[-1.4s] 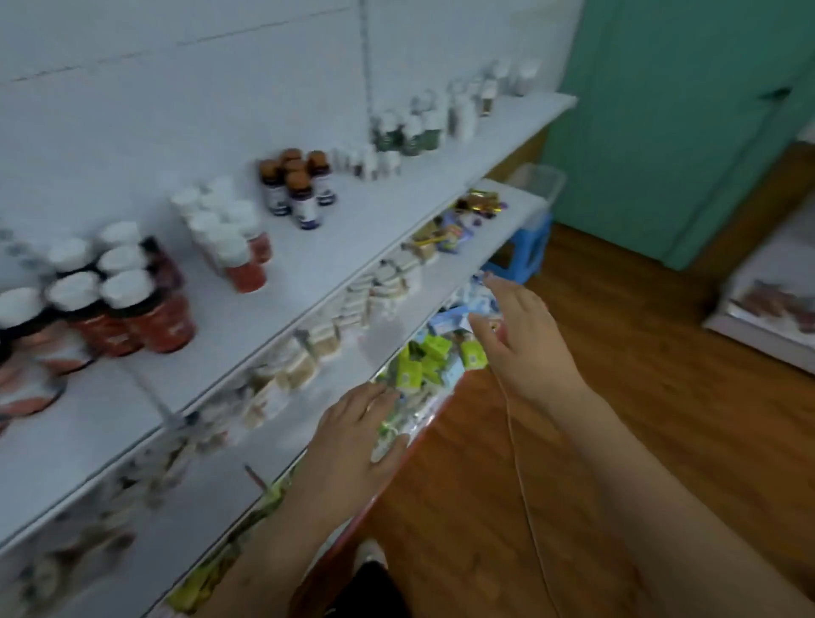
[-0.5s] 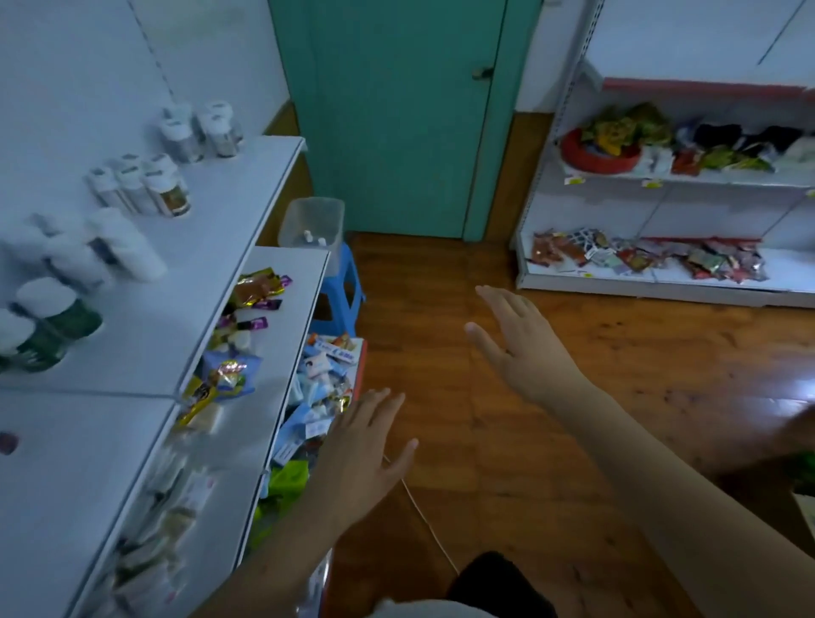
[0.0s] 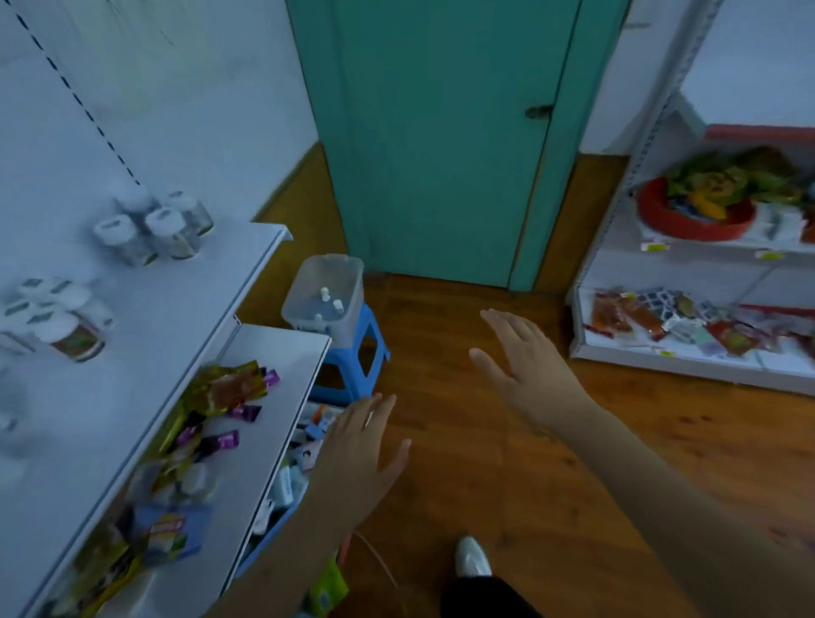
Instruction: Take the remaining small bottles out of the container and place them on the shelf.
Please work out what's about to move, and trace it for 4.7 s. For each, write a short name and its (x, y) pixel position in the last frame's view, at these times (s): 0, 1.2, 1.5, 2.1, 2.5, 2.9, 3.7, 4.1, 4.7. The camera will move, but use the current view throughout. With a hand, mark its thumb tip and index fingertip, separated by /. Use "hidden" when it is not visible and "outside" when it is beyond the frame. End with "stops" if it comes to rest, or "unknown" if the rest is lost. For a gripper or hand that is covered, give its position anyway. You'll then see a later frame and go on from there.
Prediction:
small white bottle with yellow label: hidden (317, 318) (317, 318) (317, 318) (323, 318) (320, 274) (385, 294) (451, 381) outside
small white bottle: hidden (337, 303) (337, 303) (337, 303) (335, 303) (316, 253) (347, 235) (345, 324) outside
left hand: (408, 437)/(391, 393) (335, 238)/(323, 253) (323, 261)/(315, 282) (325, 318)/(314, 325) (327, 320)/(324, 324) (322, 272)/(318, 276) (382, 288)/(377, 295) (441, 393)/(422, 391) outside
right hand: (474, 347)/(485, 308) (342, 191)/(339, 185) (336, 223)/(328, 222) (340, 305)/(331, 305) (337, 302)/(333, 303) (317, 254)/(313, 254) (347, 226)/(331, 247) (341, 303)/(311, 347) outside

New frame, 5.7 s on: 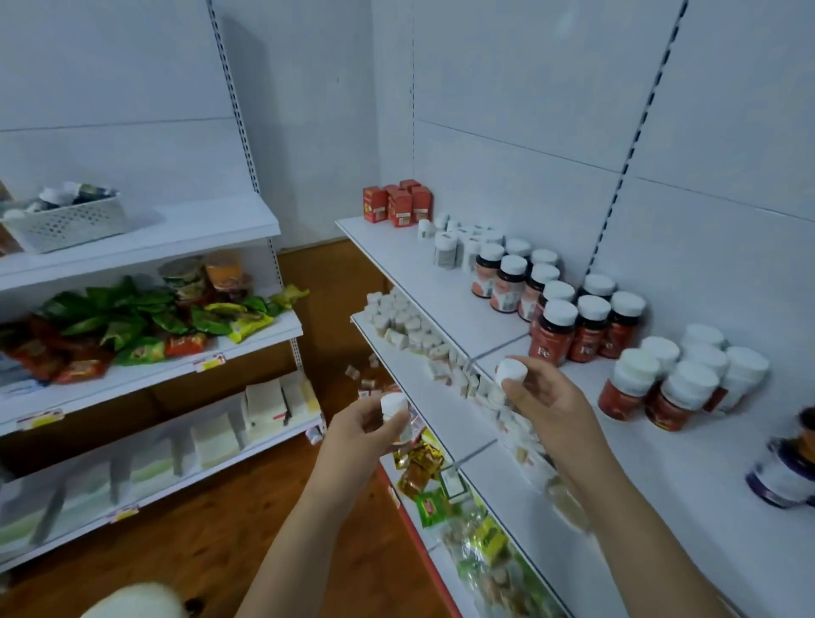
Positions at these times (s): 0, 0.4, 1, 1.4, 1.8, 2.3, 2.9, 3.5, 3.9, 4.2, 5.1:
small white bottle with yellow label: (396, 413) (365, 295) (374, 227) (409, 228) (415, 230) (415, 230) hidden hidden hidden hidden hidden
small white bottle: (507, 381) (421, 282) (413, 222) (434, 225) (433, 225) (433, 225) hidden hidden hidden hidden hidden
left hand: (407, 410)/(410, 397) (375, 298)/(373, 294) (381, 234)/(381, 226) (409, 235)/(414, 229) (413, 246)/(420, 239) (410, 291)/(424, 292) outside unknown
right hand: (504, 376)/(505, 362) (417, 284)/(422, 276) (411, 225)/(415, 221) (433, 230)/(438, 232) (420, 244)/(434, 237) (438, 268)/(461, 269) outside unknown

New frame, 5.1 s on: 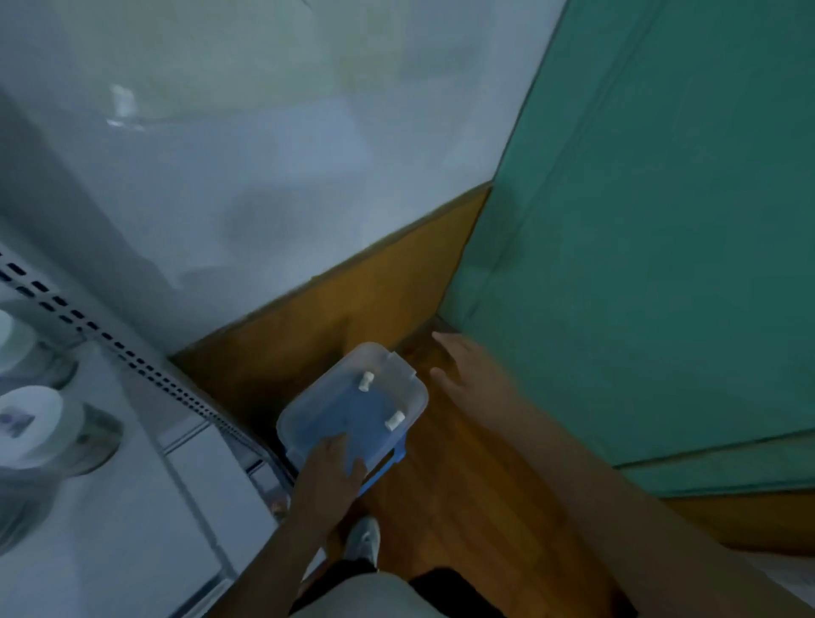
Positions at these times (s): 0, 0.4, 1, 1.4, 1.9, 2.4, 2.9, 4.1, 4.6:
small white bottle with yellow label: (395, 419) (395, 419) (398, 413) (385, 425) (305, 396) (269, 412) hidden hidden hidden
small white bottle: (365, 381) (365, 381) (364, 387) (362, 391) (342, 358) (221, 285) hidden hidden hidden
left hand: (362, 459)/(348, 434) (374, 427)/(363, 435) (399, 416)/(386, 409) (386, 430)/(372, 428) (315, 400)/(300, 402) (290, 400)/(272, 396) unknown
right hand: (432, 369)/(435, 333) (405, 366)/(386, 350) (372, 388)/(356, 382) (369, 385)/(355, 380) (342, 365)/(334, 353) (225, 309)/(210, 280) unknown

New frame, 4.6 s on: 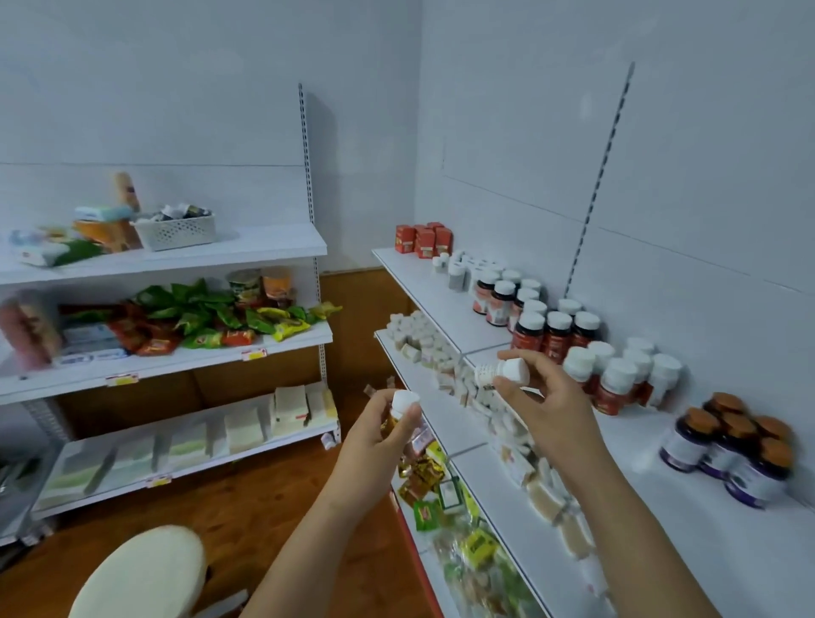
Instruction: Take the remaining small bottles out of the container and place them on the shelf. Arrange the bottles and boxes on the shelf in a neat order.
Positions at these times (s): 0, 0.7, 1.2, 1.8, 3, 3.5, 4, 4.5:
small white bottle with yellow label: (404, 408) (406, 282) (400, 260) (426, 245) (435, 258) stops
small white bottle: (503, 372) (444, 273) (429, 259) (447, 256) (450, 266) stops
left hand: (418, 404)/(419, 394) (411, 279)/(413, 282) (401, 255)/(405, 259) (428, 246)/(432, 244) (415, 263)/(423, 255) (396, 212)/(400, 208) (427, 218)/(428, 222) (432, 225)/(438, 228)
right hand: (496, 380)/(498, 359) (440, 274)/(446, 260) (426, 260)/(431, 251) (443, 259)/(455, 251) (433, 271)/(448, 262) (428, 224)/(441, 220) (440, 229)/(444, 241) (446, 230)/(444, 237)

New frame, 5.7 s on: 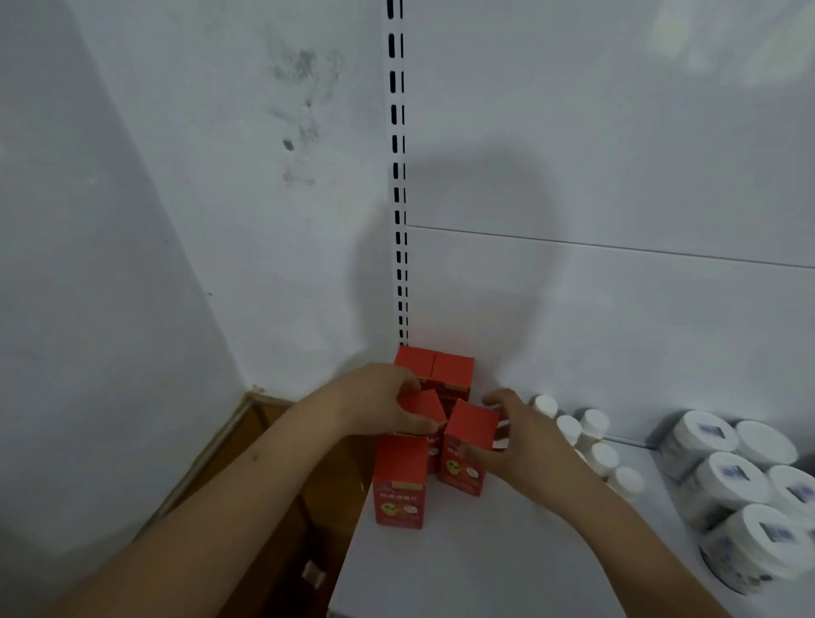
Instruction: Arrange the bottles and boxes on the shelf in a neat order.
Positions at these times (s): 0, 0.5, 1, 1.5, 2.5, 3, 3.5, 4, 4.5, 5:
small white bottle with yellow label: (597, 505) (597, 505) (597, 505) (597, 505) (597, 505) (597, 505) (597, 505) (586, 485) (587, 498) (581, 495)
small white bottle: (601, 459) (601, 459) (601, 459) (601, 459) (601, 459) (601, 459) (601, 459) (586, 438) (577, 444) (575, 440)
small white bottle: (624, 483) (624, 483) (624, 483) (624, 483) (624, 483) (624, 483) (624, 483) (583, 458) (581, 469) (577, 465)
small white bottle: (570, 463) (570, 463) (570, 463) (570, 463) (570, 463) (570, 463) (570, 463) (558, 450) (553, 447) (548, 448)
small white bottle with yellow label: (567, 429) (567, 429) (567, 429) (567, 429) (567, 429) (567, 429) (567, 429) (562, 422) (554, 425) (549, 426)
small white bottle with yellow label: (592, 426) (592, 426) (592, 426) (592, 426) (592, 426) (592, 426) (592, 426) (590, 419) (571, 414) (573, 413)
red box: (401, 480) (401, 480) (401, 480) (401, 480) (390, 446) stops
red box: (467, 446) (448, 421) stops
red box: (423, 413) (406, 395) (403, 403) (405, 392) stops
left hand: (441, 423)/(424, 391) (404, 410)/(412, 363) (410, 435)/(420, 396) (349, 498)/(366, 436) (408, 483)/(399, 445) (360, 452)/(354, 418) (562, 512)/(553, 432) (569, 503)/(547, 415) (580, 501)/(559, 416) (565, 512)/(557, 416)
right hand: (456, 450)/(477, 403) (443, 431)/(462, 385) (441, 440)/(447, 400) (470, 472)/(485, 423) (455, 490)/(468, 451) (488, 506)/(480, 469) (585, 510)/(649, 466) (580, 484)/(595, 421) (559, 488)/(563, 422) (546, 493)/(570, 426)

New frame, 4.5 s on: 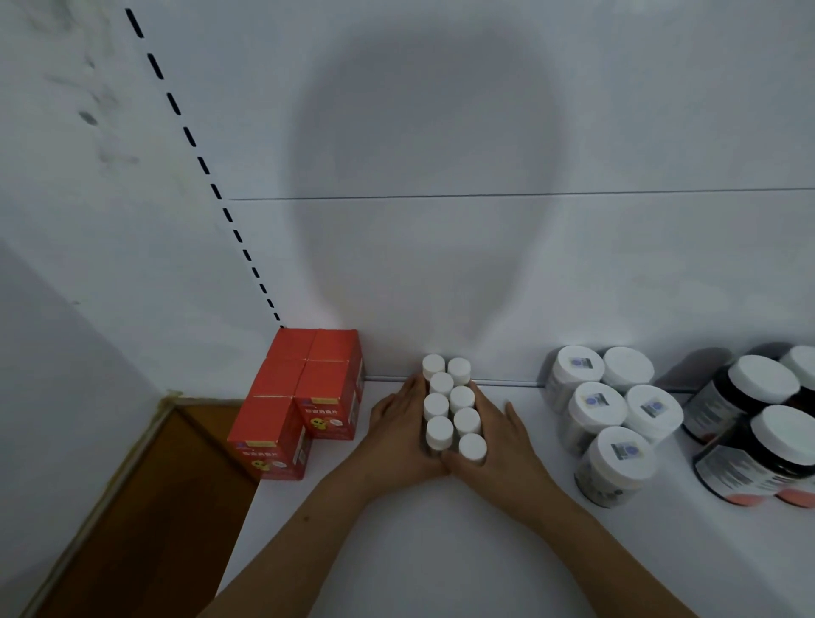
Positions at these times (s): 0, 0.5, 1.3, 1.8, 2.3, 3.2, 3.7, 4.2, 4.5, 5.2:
small white bottle: (466, 422) (464, 419) (466, 411) (470, 406) (467, 408) stops
group of five white jars: (611, 414) (611, 414) (611, 414) (611, 414) (611, 414) (611, 414) (611, 414) (605, 408) (602, 407) (588, 405)
left hand: (464, 453)/(447, 373) (453, 466)/(443, 374) (441, 460)/(440, 393) (475, 461)/(439, 373) (467, 461)/(437, 374) (466, 473)/(427, 369) (659, 519)/(584, 390) (639, 492)/(572, 403) (648, 495)/(595, 398) (620, 495)/(585, 389)
right hand: (439, 446)/(444, 380) (429, 453)/(459, 381) (471, 465)/(476, 405) (446, 392)/(471, 364) (435, 387)/(458, 367) (463, 391)/(496, 345) (659, 400)/(671, 367) (634, 412)/(654, 376) (630, 392)/(631, 368) (627, 396)/(619, 363)

